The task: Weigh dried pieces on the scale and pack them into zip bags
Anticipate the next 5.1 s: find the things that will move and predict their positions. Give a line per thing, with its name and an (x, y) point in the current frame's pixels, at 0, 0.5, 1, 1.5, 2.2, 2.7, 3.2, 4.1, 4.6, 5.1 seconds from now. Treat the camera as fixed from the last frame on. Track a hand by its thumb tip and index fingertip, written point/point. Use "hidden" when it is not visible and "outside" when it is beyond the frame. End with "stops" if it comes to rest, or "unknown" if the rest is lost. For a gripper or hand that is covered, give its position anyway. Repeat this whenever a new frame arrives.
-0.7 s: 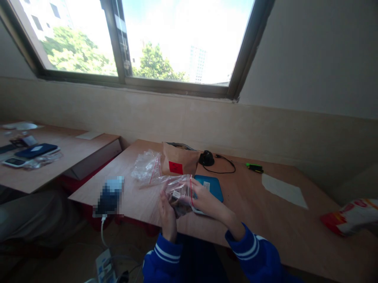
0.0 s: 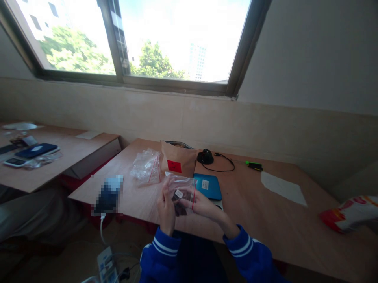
clear zip bag with red seal: (179, 194) (175, 193) (167, 196) (159, 207) (163, 207) (162, 207) (164, 207) (175, 187) (176, 192) (165, 191)
handful of brown dried slices: (180, 204) (177, 202) (186, 161) (174, 144) (182, 141) (186, 141) hidden hidden hidden hidden
small bunch of tan dried slices: hidden hidden (167, 214) (160, 224) (163, 225) (162, 225) (164, 226) (172, 200) (174, 196) (189, 139)
left hand: (166, 186)/(169, 177) (160, 185)/(163, 177) (146, 195)/(150, 186) (137, 206)/(144, 196) (142, 206)/(149, 196) (142, 206)/(148, 196) (143, 206)/(150, 197) (157, 180)/(169, 177) (159, 181)/(168, 174) (143, 184)/(150, 176)
right hand: (178, 203)/(177, 194) (178, 200)/(177, 197) (189, 161)/(188, 156) (178, 145)/(170, 145) (176, 138)/(175, 137) (181, 141)/(181, 134) (181, 147)/(178, 147) (178, 196)/(176, 197) (175, 202)/(168, 198) (192, 141)/(192, 135)

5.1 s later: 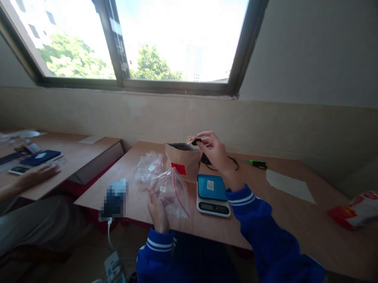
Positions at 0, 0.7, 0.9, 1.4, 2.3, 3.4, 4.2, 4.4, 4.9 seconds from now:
clear zip bag with red seal: (172, 194) (145, 163) (151, 165) (151, 165) (152, 168) (152, 168) (152, 168) hidden hidden
left hand: (149, 188)/(155, 180) (132, 155)/(133, 155) (147, 156)/(134, 151) (161, 175)/(156, 169) (163, 175)/(156, 166) (169, 197)/(170, 191) (182, 178)/(173, 162) (189, 161)/(186, 144) (188, 154)/(188, 145)
right hand: (197, 143)/(197, 136) (190, 147)/(185, 146) (189, 144)/(184, 146) (188, 142)/(188, 141) (193, 147)/(188, 148) (252, 212)/(246, 211) (250, 212)/(243, 212) stops

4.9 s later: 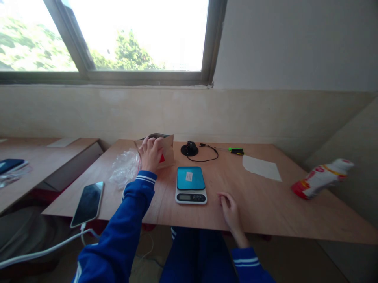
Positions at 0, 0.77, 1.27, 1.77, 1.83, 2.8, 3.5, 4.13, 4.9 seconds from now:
brown paper pouch with red label: (158, 153) (155, 163) (154, 164) (155, 162) (155, 161) (157, 153) stops
tan dried piece with dark rim: hidden hidden hidden hidden hidden (192, 177) (192, 177) (192, 177) (221, 187)
left hand: (162, 148)/(162, 139) (162, 172)/(166, 172) (163, 173)/(166, 175) (159, 169)/(140, 159) (156, 168)/(139, 158) (150, 159)/(137, 150) (151, 193)/(153, 192) (152, 194)/(155, 193) (153, 194)/(156, 193)
right hand: (221, 195)/(218, 195) (169, 162)/(164, 165) (165, 166)/(162, 164) (165, 162)/(156, 162) (165, 160)/(156, 161) (203, 178)/(200, 169) (220, 189)/(218, 188) (201, 196)/(197, 191) (219, 186)/(218, 184)

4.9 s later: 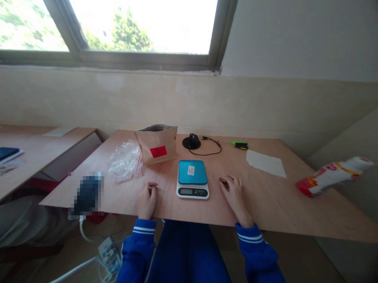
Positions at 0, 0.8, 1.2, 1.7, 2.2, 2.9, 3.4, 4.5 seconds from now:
tan dried piece with dark rim: (224, 182) (224, 180) (224, 180) (223, 181) (224, 182) (224, 182) (224, 182) (198, 170)
right hand: (223, 181)/(221, 179) (205, 193)/(197, 191) (226, 186)/(224, 178) (223, 188)/(223, 179) (223, 188)/(223, 180) (223, 188)/(223, 180) (223, 188)/(223, 180) (199, 169)/(196, 165)

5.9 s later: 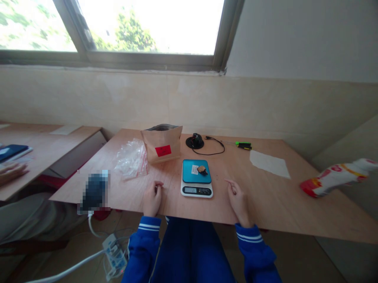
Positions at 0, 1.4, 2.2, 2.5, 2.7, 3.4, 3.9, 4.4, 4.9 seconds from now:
tan dried piece with dark rim: (202, 170) (201, 168) (222, 175) (222, 174) (222, 175) (222, 175) (222, 175) (203, 164) (198, 169)
left hand: (159, 186)/(162, 186) (158, 167)/(158, 161) (158, 173)/(159, 171) (158, 173)/(159, 171) (158, 173)/(159, 171) (159, 173)/(160, 172) (158, 173)/(160, 172) (159, 173)/(160, 171) (156, 148)/(154, 135)
right hand: (229, 185)/(225, 181) (201, 168)/(199, 169) (222, 177)/(223, 170) (222, 177)/(222, 171) (222, 177)/(222, 171) (222, 178)/(222, 172) (221, 177)/(222, 173) (202, 166)/(202, 163) (215, 150)/(213, 145)

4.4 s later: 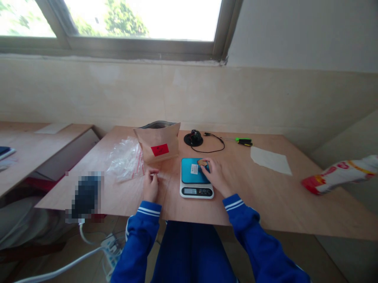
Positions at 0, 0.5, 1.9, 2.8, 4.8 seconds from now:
brown paper pouch with red label: (159, 143) (159, 143) (158, 157) (162, 154) (157, 155)
tan dried piece with dark rim: (203, 164) (199, 170) (199, 170) (199, 170) hidden
dark dried piece: hidden hidden hidden (185, 147) (186, 173)
left hand: (156, 174)/(157, 172) (151, 149)/(148, 134) (169, 167)/(171, 170) (159, 163)/(155, 159) (157, 164)/(162, 162)
right hand: (203, 166)/(202, 162) (217, 150)/(214, 143) (169, 156)/(162, 157) (187, 156)/(186, 142) (160, 161)/(163, 159)

